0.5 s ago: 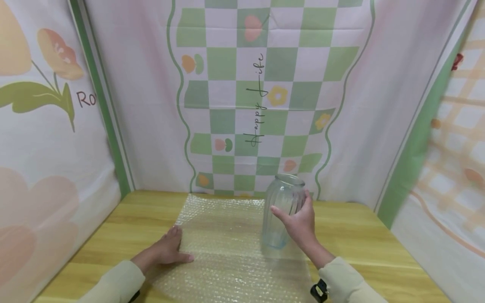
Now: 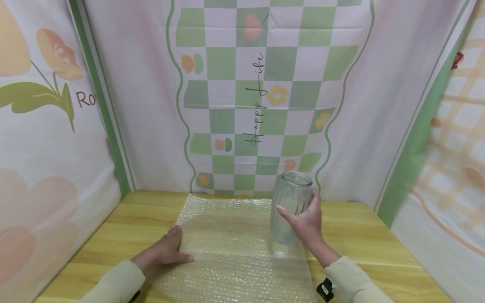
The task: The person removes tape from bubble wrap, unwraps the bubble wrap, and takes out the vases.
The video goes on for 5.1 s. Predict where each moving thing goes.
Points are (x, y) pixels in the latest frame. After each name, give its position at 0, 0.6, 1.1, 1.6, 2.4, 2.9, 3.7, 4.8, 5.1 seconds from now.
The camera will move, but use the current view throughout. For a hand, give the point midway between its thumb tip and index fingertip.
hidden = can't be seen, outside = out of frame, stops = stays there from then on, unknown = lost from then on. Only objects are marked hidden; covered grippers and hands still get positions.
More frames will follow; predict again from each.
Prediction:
clear ribbed glass vase: (291, 208) (306, 205) (321, 205) (342, 204) (370, 209) (384, 214) (395, 218) (400, 225) (400, 226)
right hand: (303, 195) (319, 193) (334, 193) (354, 193) (384, 197) (396, 201) (410, 206) (414, 213) (413, 215)

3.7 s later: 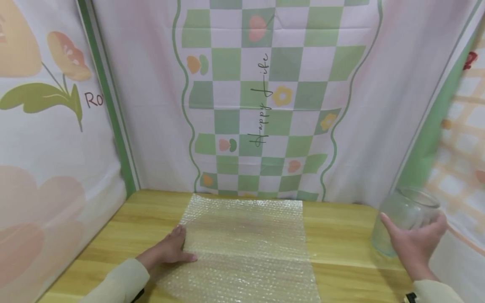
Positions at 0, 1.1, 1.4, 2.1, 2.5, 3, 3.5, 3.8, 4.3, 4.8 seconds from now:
right hand: (417, 210) (422, 217) (421, 219) (419, 218) (419, 218) (420, 218) (418, 219) (419, 218) (422, 217) (431, 209)

